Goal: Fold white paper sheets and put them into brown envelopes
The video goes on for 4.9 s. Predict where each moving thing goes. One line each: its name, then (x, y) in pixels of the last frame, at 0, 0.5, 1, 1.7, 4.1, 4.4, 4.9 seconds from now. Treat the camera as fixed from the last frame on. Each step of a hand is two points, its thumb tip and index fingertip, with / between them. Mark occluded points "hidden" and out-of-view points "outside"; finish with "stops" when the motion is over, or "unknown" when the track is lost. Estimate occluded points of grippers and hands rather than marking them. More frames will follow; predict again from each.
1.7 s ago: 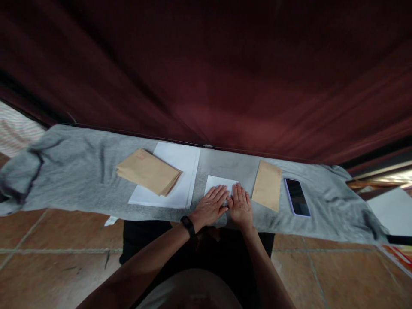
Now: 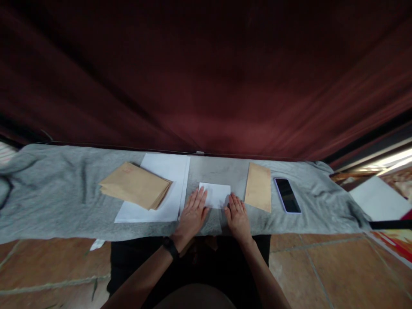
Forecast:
folded white paper: (214, 196) (215, 198) (215, 182) (216, 198) stops
left hand: (208, 208)/(207, 193) (212, 217)/(213, 201) (203, 204)/(203, 188) (216, 207)/(219, 194) (201, 197)/(203, 181) (214, 203)/(215, 191) (220, 209)/(221, 195)
right hand: (226, 209)/(229, 195) (225, 191)/(223, 185) (229, 191)/(225, 191) (221, 208)/(220, 196) (216, 209)/(215, 197) (217, 210)/(215, 197) (239, 203)/(239, 194)

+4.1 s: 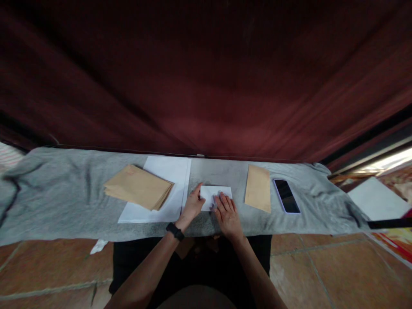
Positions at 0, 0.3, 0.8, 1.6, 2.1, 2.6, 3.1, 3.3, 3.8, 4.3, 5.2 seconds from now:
brown envelope: (258, 188) (258, 188) (258, 188) (261, 187) (260, 188) (261, 190) (262, 193) (261, 192) (267, 200) stops
left hand: (202, 199)/(204, 183) (215, 203)/(215, 192) (220, 210)/(221, 196) stops
right hand: (216, 210)/(215, 198) (218, 211)/(216, 198) (239, 204)/(239, 195) (264, 212)/(258, 201) (273, 218)/(265, 207) (275, 220)/(267, 209) (276, 222)/(269, 208) (273, 217)/(267, 201) (282, 228)/(279, 211) (282, 230)/(276, 212) (218, 207)/(217, 194)

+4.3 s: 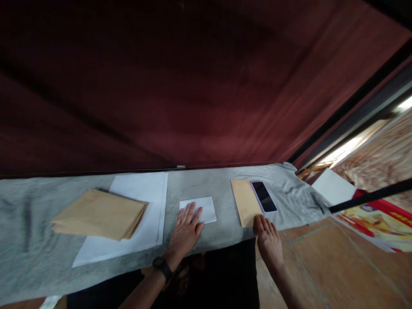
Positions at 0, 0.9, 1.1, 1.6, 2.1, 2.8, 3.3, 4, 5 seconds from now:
folded white paper: (198, 211) (195, 212) (195, 213) (194, 214) (194, 214) (193, 213) (191, 215) stops
brown envelope: (100, 214) (100, 214) (100, 214) (100, 214) (99, 216) (95, 215) (92, 216) (131, 211) (135, 241)
left hand: (200, 224)/(201, 210) (197, 223)/(198, 208) (190, 225)/(189, 209) (185, 232)/(180, 216) (120, 235)/(110, 224) (122, 237)/(122, 226) (118, 230)/(116, 231) (152, 233)/(160, 220) (147, 253)/(156, 219)
right hand: (262, 231)/(255, 214) (198, 222)/(197, 208) (201, 221)/(204, 205) (203, 221)/(209, 205) (203, 222)/(209, 205) (203, 220)/(208, 205) (199, 219)/(200, 204) (164, 224)/(165, 218) (168, 227)/(163, 225)

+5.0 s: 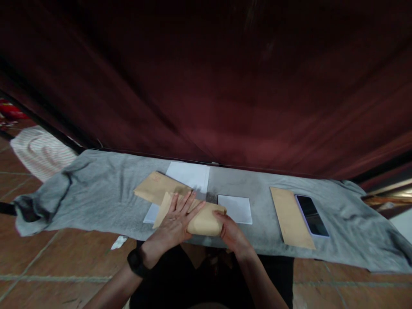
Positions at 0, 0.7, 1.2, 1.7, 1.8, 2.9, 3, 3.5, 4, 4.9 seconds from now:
folded white paper: (235, 209) (235, 208) (234, 208) (240, 206) (241, 206) (255, 211) (255, 207) (246, 214) (244, 213) (243, 215)
brown envelope: (191, 215) (193, 213) (192, 214) (192, 213) (192, 213) (206, 205) (206, 205) (204, 205) (204, 205) (213, 208)
left hand: (193, 229)/(204, 202) (188, 224)/(200, 198) (189, 224)/(196, 200) (189, 225)/(198, 199) (189, 225)/(198, 199) (199, 219)/(210, 193) (199, 218)/(210, 192) (199, 219)/(210, 193) (201, 222)/(212, 194) (208, 225)/(222, 196)
right hand: (215, 213)/(209, 210) (240, 211)/(238, 207) (242, 210)/(250, 205) (250, 206)/(250, 205) (253, 208)/(251, 206) (267, 213)/(264, 212) (268, 212)/(263, 209) (259, 215)/(256, 213) (256, 214)/(251, 211) (249, 213)/(246, 216)

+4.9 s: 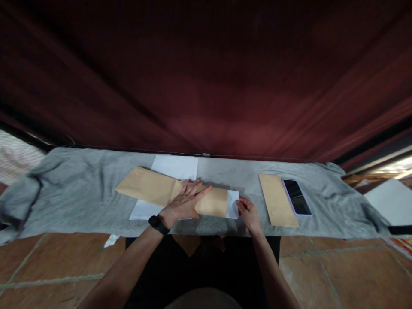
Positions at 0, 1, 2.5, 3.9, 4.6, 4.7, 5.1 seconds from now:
brown envelope: (202, 199) (204, 200) (205, 201) (204, 202) (209, 203) (217, 197) (225, 197)
left hand: (197, 216)/(210, 187) (201, 216)/(213, 189) (200, 215)/(212, 191) (202, 202)/(195, 188) (207, 205)/(203, 188) (211, 204)/(209, 187) (230, 195)/(230, 182)
right hand: (237, 201)/(235, 204) (233, 206)/(233, 214) (232, 204)/(229, 204) (214, 207)/(219, 194) (230, 198)/(229, 200) (235, 200)/(235, 204) (239, 206)/(237, 209)

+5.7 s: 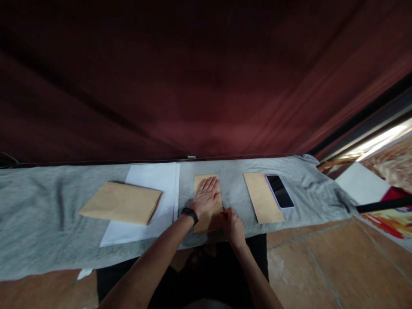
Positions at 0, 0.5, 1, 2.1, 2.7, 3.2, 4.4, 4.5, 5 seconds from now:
brown envelope: (209, 203) (209, 200) stops
left hand: (219, 194)/(220, 182) (217, 227)/(221, 210) (210, 226)/(216, 213) (210, 228)/(217, 216) (211, 227)/(216, 215) (221, 194)/(221, 182) (203, 232)/(209, 220) (203, 231)/(208, 219) (203, 224)/(206, 214)
right hand: (223, 215)/(222, 216) (224, 214)/(221, 215) (225, 209)/(222, 211) (213, 193)/(214, 180) (220, 224)/(215, 208) (220, 226)/(215, 211) (223, 229)/(218, 218) (224, 229)/(219, 218) (226, 232)/(217, 226)

